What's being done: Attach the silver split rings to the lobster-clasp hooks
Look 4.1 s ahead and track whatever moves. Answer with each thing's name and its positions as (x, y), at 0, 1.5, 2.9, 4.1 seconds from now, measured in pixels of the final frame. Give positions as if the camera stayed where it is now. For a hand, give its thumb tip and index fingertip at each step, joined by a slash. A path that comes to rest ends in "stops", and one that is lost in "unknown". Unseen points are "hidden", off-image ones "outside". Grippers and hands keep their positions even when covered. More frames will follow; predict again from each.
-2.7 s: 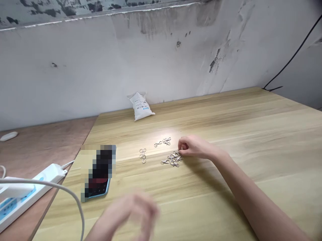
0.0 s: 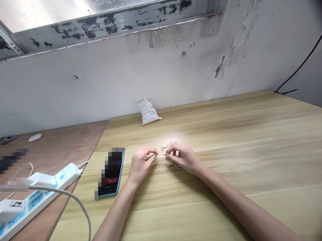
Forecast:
silver lobster-clasp hook: (166, 155) (177, 138) hidden (174, 144)
silver lobster-clasp hook: hidden hidden (164, 152) (163, 161)
left hand: (157, 153)/(158, 154) (167, 150)/(168, 150) (161, 154)/(162, 156) (162, 159)/(160, 161)
right hand: (167, 155)/(167, 157) (180, 138)/(179, 139) (166, 150)/(166, 153) (164, 157)/(164, 161)

